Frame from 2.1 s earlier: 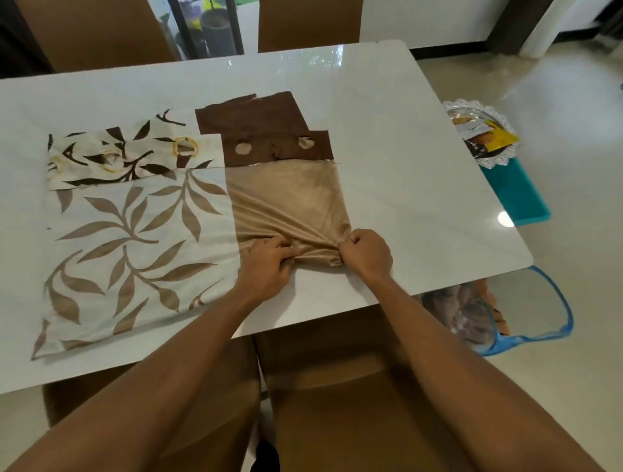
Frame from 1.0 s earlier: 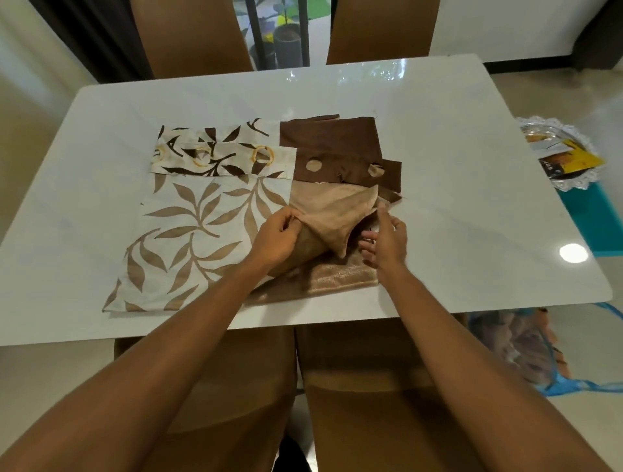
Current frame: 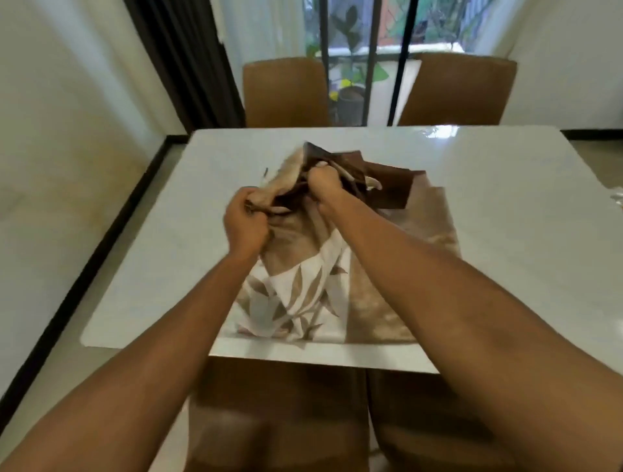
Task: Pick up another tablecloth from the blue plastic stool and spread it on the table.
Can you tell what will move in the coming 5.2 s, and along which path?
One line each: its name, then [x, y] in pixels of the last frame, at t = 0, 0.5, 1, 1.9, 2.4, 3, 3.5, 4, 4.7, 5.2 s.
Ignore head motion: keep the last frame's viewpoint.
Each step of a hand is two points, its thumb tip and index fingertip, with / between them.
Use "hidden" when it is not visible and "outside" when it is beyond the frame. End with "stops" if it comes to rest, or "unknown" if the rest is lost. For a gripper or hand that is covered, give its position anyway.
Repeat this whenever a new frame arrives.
brown and cream leaf-patterned tablecloth: [331, 253] [287, 252] [271, 256] [304, 258] [331, 253] [345, 245] [351, 246] [359, 246] [375, 251] [374, 253]
left hand: [256, 214]/[266, 197] [145, 262]/[131, 250] [244, 293]/[246, 269] [355, 295]/[336, 270] [404, 261]/[372, 251] [376, 296]/[376, 265] [418, 256]/[400, 233] [423, 237]/[402, 219] [365, 309]/[353, 287] [285, 328]/[267, 312]
right hand: [306, 176]/[304, 175] [240, 247]/[241, 236] [283, 289]/[294, 270] [379, 268]/[382, 248] [392, 213]/[381, 204] [398, 237]/[411, 221] [389, 196]/[389, 181] [394, 184]/[398, 172] [428, 258]/[436, 241] [314, 338]/[313, 327]

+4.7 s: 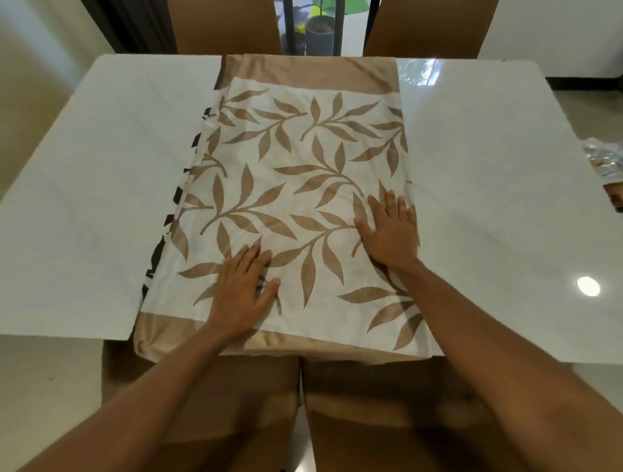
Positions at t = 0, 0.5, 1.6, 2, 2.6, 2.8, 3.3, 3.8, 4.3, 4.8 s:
brown and cream leaf-patterned tablecloth: [297, 209] [287, 212] [258, 226] [259, 231] [271, 230] [295, 225] [358, 224] [363, 216] [375, 212] [398, 234]
left hand: [276, 279]/[268, 252] [178, 303]/[159, 284] [173, 344]/[166, 326] [172, 340]/[172, 328] [234, 329]/[221, 292] [276, 314]/[263, 272] [345, 274]/[312, 242] [364, 251]/[350, 223] [364, 237]/[352, 205] [344, 266]/[328, 232]
right hand: [361, 217]/[374, 197] [208, 315]/[213, 300] [179, 311]/[172, 323] [215, 295]/[220, 296] [396, 305]/[396, 295] [443, 292]/[439, 295] [598, 298]/[598, 293] [409, 243]/[421, 224] [473, 240]/[488, 222] [535, 292]/[561, 279]

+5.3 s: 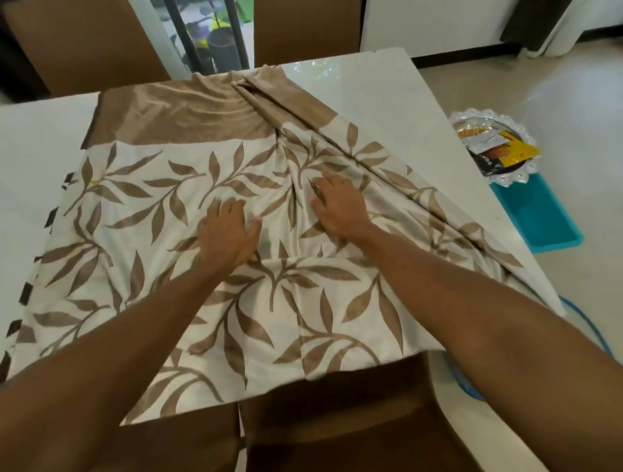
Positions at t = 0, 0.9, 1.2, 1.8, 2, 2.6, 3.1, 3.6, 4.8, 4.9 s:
brown and cream leaf-patterned tablecloth: [282, 248] [279, 200] [280, 198] [287, 187] [288, 185] [304, 202] [323, 209] [309, 216] [311, 189] [315, 183]
left hand: [257, 216]/[242, 210] [265, 137]/[245, 126] [270, 116]/[255, 107] [256, 106]/[233, 93] [261, 109]/[240, 93] [300, 134]/[288, 121] [398, 188]/[382, 166] [396, 186]/[380, 164] [398, 118]/[378, 112] [398, 118]/[378, 112]
right hand: [316, 198]/[316, 187] [366, 119]/[382, 114] [321, 122]/[330, 106] [346, 101]/[361, 91] [355, 96]/[367, 98] [445, 136]/[458, 141] [457, 187]/[464, 170] [460, 188]/[467, 176] [389, 57]/[399, 48] [388, 55]/[393, 50]

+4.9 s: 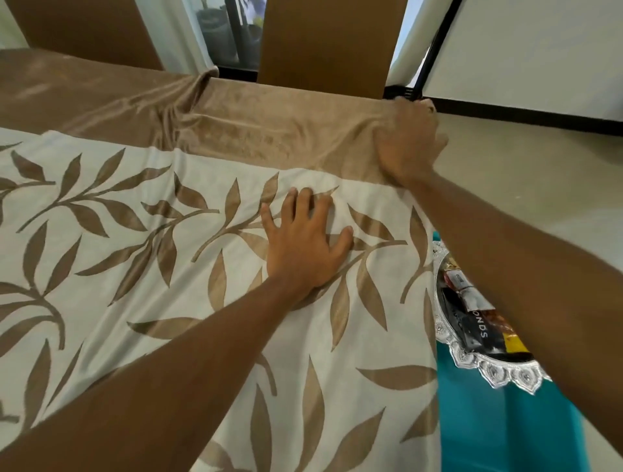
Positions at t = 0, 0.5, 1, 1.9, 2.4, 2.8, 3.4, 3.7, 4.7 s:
brown and cream leaf-patterned tablecloth: [185, 277] [156, 317] [13, 417] outside outside outside outside outside [24, 394]
left hand: [346, 226]/[326, 202] [330, 289]/[318, 249] outside outside outside outside outside outside outside
right hand: [382, 118]/[400, 110] [378, 211]/[398, 190] outside/[85, 409] outside outside outside outside outside outside/[91, 395]

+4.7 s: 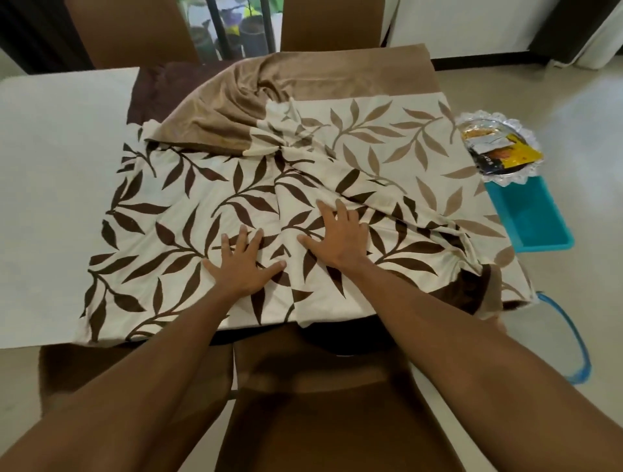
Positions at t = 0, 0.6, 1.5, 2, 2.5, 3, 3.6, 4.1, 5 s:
brown and cream leaf-patterned tablecloth: [297, 200] [260, 200] [46, 231] outside outside outside [31, 199] [41, 173] [56, 146]
left hand: [285, 261]/[260, 228] [181, 269]/[171, 247] outside outside outside outside outside/[7, 108] [29, 110]/[44, 95] [30, 76]/[43, 65]
right hand: [300, 234]/[322, 201] [196, 243]/[204, 222] outside outside outside outside [86, 123]/[107, 119] [31, 114]/[52, 107] [27, 75]/[53, 68]

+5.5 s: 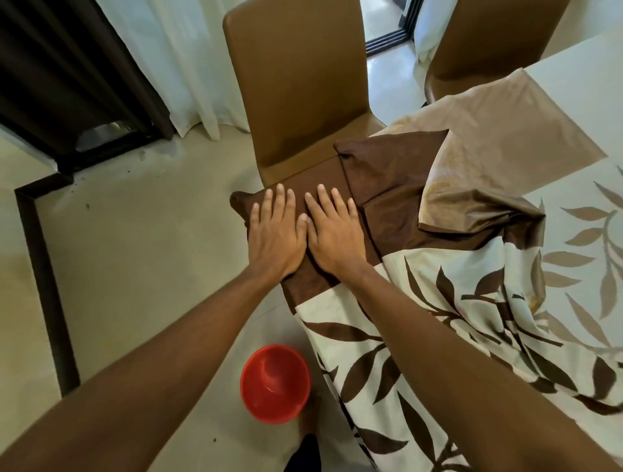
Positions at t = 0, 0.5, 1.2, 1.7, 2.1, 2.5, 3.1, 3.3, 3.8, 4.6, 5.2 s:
brown and cream leaf-patterned tablecloth: [467, 277] [454, 259] [484, 309] [533, 367] [560, 405] [559, 439] outside outside outside outside outside
left hand: [301, 213]/[286, 190] [282, 188]/[269, 168] [332, 273]/[317, 241] [386, 342]/[370, 301] outside/[425, 421] outside outside outside outside outside outside
right hand: [309, 215]/[310, 194] [289, 189]/[293, 167] [344, 292]/[338, 268] [422, 444]/[411, 403] outside outside outside outside outside outside outside

